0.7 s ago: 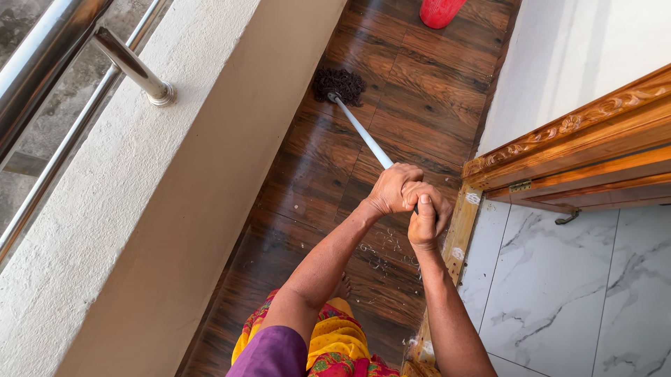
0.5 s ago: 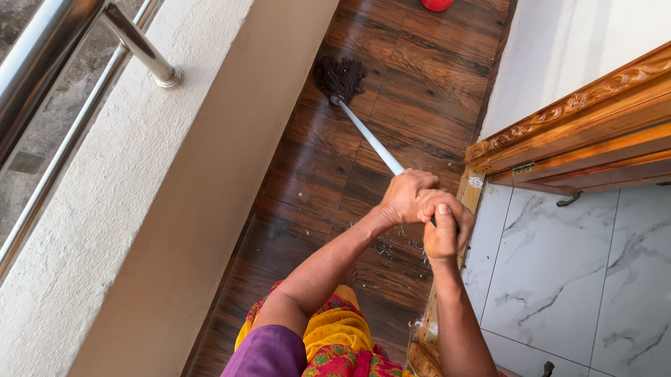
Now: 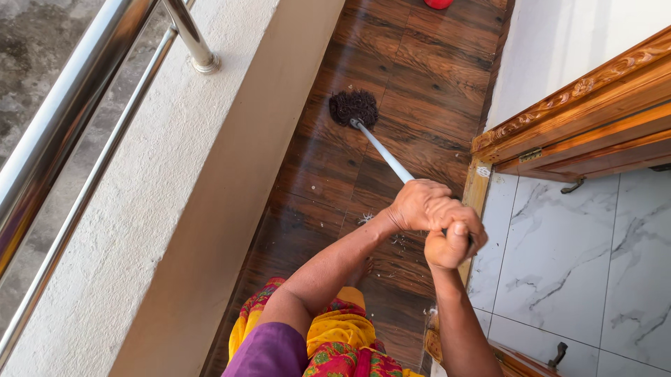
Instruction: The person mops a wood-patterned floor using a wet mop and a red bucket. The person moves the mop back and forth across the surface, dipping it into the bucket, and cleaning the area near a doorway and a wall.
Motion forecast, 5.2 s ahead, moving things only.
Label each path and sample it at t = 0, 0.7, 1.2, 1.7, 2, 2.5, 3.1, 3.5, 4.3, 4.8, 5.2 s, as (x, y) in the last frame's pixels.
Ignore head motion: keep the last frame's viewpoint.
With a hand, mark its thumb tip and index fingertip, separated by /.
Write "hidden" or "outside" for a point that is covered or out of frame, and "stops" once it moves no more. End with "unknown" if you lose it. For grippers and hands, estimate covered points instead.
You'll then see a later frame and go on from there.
string mop with pale blue handle: (385, 155) (372, 230) (362, 243) (406, 316) (409, 259) (441, 294) (466, 300) (454, 376) (430, 374) (417, 362) outside
left hand: (451, 220)/(444, 202) (449, 306)/(434, 289) (411, 317)/(402, 306) outside (443, 341)/(436, 335) outside outside outside outside outside outside
right hand: (459, 220)/(443, 224) (457, 339)/(440, 345) (397, 368)/(391, 376) outside outside outside outside outside outside outside outside

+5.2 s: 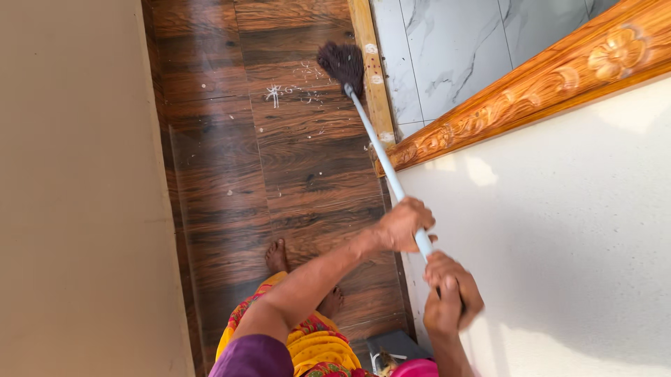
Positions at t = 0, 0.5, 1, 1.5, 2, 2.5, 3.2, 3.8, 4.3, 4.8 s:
string mop with pale blue handle: (376, 145) (401, 127) (416, 170) (387, 126) (331, 135) (357, 142) (374, 169) (369, 137) (262, 106) (193, 77)
left hand: (430, 238)/(420, 234) (451, 203)/(447, 199) (487, 250)/(481, 249) (472, 199)/(472, 194) (417, 185)/(414, 185) (443, 196)/(442, 199) (472, 230)/(472, 228) (455, 192)/(457, 190) (360, 139)/(357, 135) (288, 114)/(282, 109)
right hand: (447, 274)/(435, 275) (492, 233)/(478, 241) (582, 313)/(560, 323) (573, 239)/(555, 244) (494, 224)/(479, 235) (527, 257)/(510, 264) (577, 293)/(552, 300) (580, 226)/(553, 242) (442, 143)/(429, 155) (313, 116)/(313, 127)

